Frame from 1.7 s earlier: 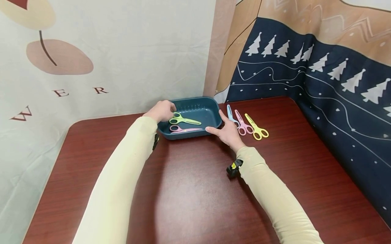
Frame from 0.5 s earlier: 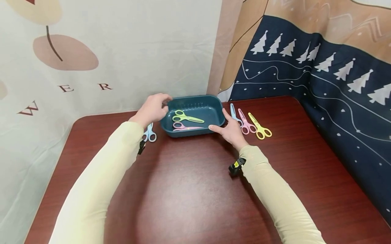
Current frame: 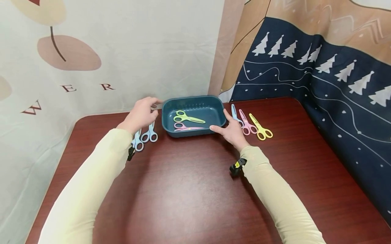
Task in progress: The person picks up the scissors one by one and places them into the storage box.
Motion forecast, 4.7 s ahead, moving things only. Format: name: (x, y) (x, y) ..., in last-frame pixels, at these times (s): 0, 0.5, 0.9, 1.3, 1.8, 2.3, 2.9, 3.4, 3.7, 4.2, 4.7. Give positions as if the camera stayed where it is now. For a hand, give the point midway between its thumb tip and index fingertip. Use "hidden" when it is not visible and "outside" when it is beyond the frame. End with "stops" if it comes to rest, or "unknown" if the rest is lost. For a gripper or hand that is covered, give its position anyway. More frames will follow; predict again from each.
left hand: (153, 106) (141, 112) (136, 118) (133, 122) (129, 129) (128, 136) (129, 142) (133, 145) (133, 145) (134, 145) (133, 150)

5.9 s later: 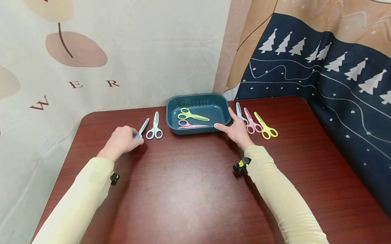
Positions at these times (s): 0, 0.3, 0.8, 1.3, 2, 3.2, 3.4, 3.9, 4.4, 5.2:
light blue scissors: (141, 131) (140, 131) (138, 130) (136, 128) (134, 124) (138, 116) (140, 115) (146, 112) (153, 108) (168, 102)
left hand: (133, 138) (131, 136) (129, 135) (125, 130) (122, 124) (126, 116) (128, 115) (134, 112) (142, 109) (156, 101)

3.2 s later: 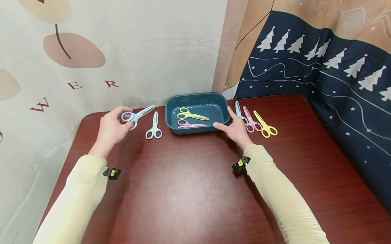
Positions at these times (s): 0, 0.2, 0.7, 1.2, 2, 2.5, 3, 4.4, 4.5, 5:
light blue scissors: (137, 116) (139, 115) (145, 112) (152, 108) (166, 102) (176, 98) (185, 96) (201, 102) stops
left hand: (125, 116) (127, 115) (133, 113) (141, 109) (155, 101) (164, 96) (174, 93) (190, 98) stops

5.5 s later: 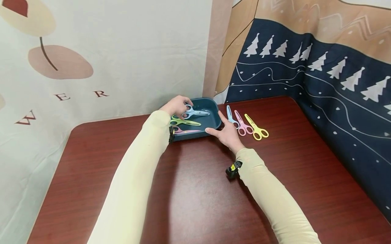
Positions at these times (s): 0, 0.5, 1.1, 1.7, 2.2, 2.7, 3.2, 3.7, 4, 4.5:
left hand: (185, 108) (181, 110) (178, 108) (173, 105) (165, 104) (158, 107) (150, 111) (144, 116) (141, 119) (138, 125)

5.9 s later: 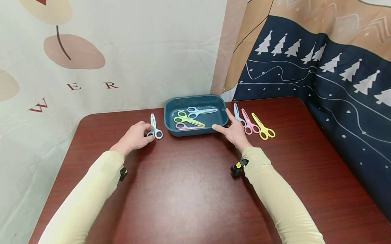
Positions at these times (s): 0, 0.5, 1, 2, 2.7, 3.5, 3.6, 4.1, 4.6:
left hand: (147, 135) (148, 137) (148, 140) (150, 141) (148, 137) (147, 130) (146, 131) (144, 131) (140, 129)

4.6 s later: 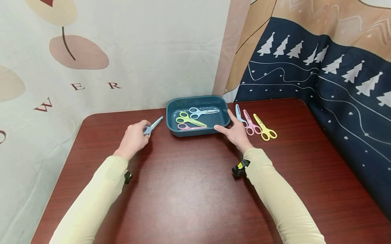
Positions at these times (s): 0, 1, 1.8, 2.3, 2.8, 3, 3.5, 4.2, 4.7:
light blue scissors: (152, 127) (148, 120) (153, 113) (158, 110) (166, 107) (168, 106) (176, 105) (189, 105) (195, 105)
left hand: (142, 129) (138, 120) (142, 113) (147, 109) (154, 105) (157, 104) (165, 101) (178, 100) (186, 102)

